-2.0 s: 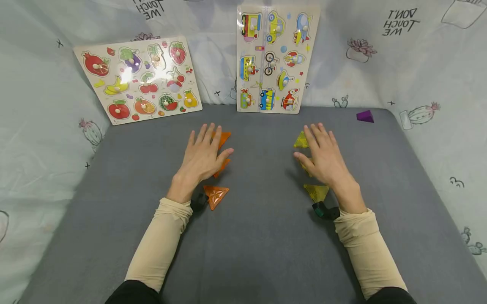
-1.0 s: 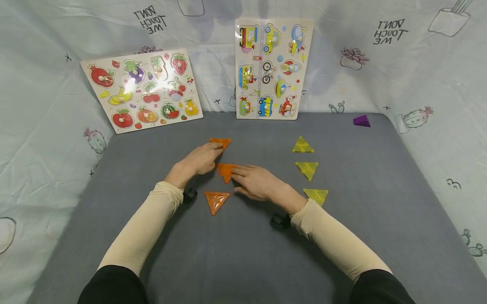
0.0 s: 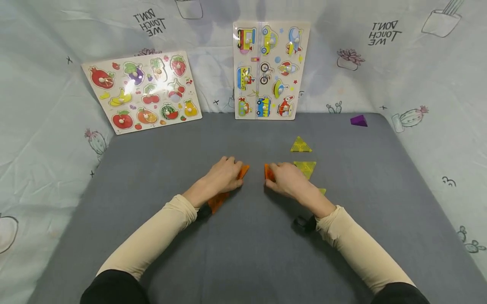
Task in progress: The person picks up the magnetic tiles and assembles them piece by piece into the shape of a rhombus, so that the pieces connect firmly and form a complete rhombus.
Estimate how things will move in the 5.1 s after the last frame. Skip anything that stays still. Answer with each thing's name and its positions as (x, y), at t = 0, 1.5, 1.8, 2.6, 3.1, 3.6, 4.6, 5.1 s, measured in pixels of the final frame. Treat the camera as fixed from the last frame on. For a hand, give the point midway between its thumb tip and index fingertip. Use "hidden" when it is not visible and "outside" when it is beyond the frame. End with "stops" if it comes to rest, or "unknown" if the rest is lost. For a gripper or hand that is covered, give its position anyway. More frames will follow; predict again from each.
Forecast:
orange triangular magnetic tile: (243, 171) (248, 173) (252, 176) (248, 178) (248, 178) (249, 178) (250, 180) (251, 186)
orange triangular magnetic tile: (269, 172) (265, 172) (260, 174) (260, 175) (260, 175) (261, 176) (261, 175) (256, 177)
orange triangular magnetic tile: (218, 202) (218, 202) (218, 202) (218, 200) (220, 193) (220, 184) (247, 171) (247, 176)
left hand: (238, 176) (243, 172) (250, 168) (216, 193) (218, 198) (220, 179) (247, 173) (249, 177)
right hand: (267, 177) (265, 167) (259, 171) (256, 174) (256, 173) (258, 174) (254, 174) (253, 172)

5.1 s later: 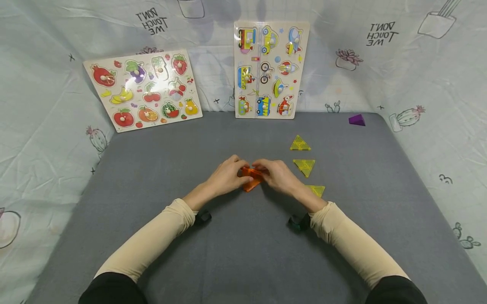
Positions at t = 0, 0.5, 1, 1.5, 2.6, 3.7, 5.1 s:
orange triangular magnetic tile: (251, 183) (229, 172) (221, 160) (217, 167) stops
orange triangular magnetic tile: (256, 175) (230, 163) (222, 158) stops
orange triangular magnetic tile: (247, 173) (223, 165) (217, 164) (212, 163) stops
yellow triangular magnetic tile: (300, 144) (297, 143) (284, 148) (269, 164) (267, 170) hidden (253, 184)
yellow triangular magnetic tile: (305, 166) (307, 165) (309, 163) (311, 162) (285, 169) (276, 155) (275, 172)
left hand: (249, 174) (223, 166) (225, 154) (261, 173) (259, 176) (288, 182) (249, 191)
right hand: (253, 170) (291, 153) (280, 160) (278, 166) (284, 171) (276, 149) (276, 174)

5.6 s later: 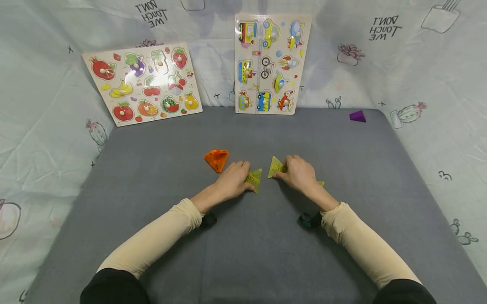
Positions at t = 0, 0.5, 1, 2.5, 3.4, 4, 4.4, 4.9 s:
orange triangular magnetic tile: (217, 163) (217, 163) (217, 163) (217, 163) (217, 163) (217, 163) (220, 163) (245, 178)
orange triangular magnetic tile: (221, 155) (221, 155) (221, 155) (221, 155) (221, 155) (221, 155) (222, 155) (246, 170)
orange triangular magnetic tile: (212, 159) (212, 159) (212, 159) (212, 159) (212, 159) (214, 157) (215, 157) (239, 173)
yellow triangular magnetic tile: (254, 179) (255, 176) (261, 180) (262, 180) (269, 181) (267, 180) (267, 180) (275, 176)
yellow triangular magnetic tile: (276, 168) (280, 158) (269, 164) (261, 168) (269, 172) (266, 174) (266, 173) (276, 166)
yellow triangular magnetic tile: (320, 184) (320, 184) (320, 184) (303, 179) (276, 177) (273, 177) (274, 176) (283, 171)
left hand: (250, 184) (251, 171) (254, 172) (253, 170) (263, 176) (222, 146) (215, 155) (243, 174)
right hand: (278, 174) (284, 162) (268, 158) (304, 181) (272, 173) (271, 169) (268, 174) (276, 173)

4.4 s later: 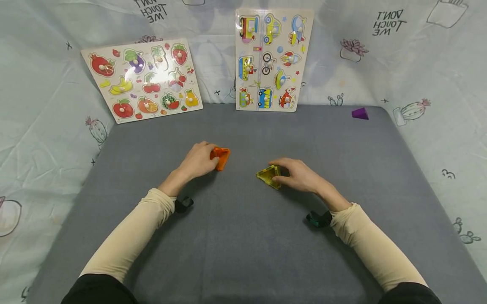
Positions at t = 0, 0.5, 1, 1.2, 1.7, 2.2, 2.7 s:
orange triangular magnetic tile: (221, 161) (245, 177) (257, 178) stops
orange triangular magnetic tile: (222, 153) (246, 168) (258, 170) stops
orange triangular magnetic tile: (215, 155) (240, 171) (253, 173) stops
yellow triangular magnetic tile: (267, 171) (277, 164) (272, 167) stops
yellow triangular magnetic tile: (275, 174) (285, 169) (280, 172) stops
left hand: (216, 153) (244, 172) (254, 176) (255, 175) stops

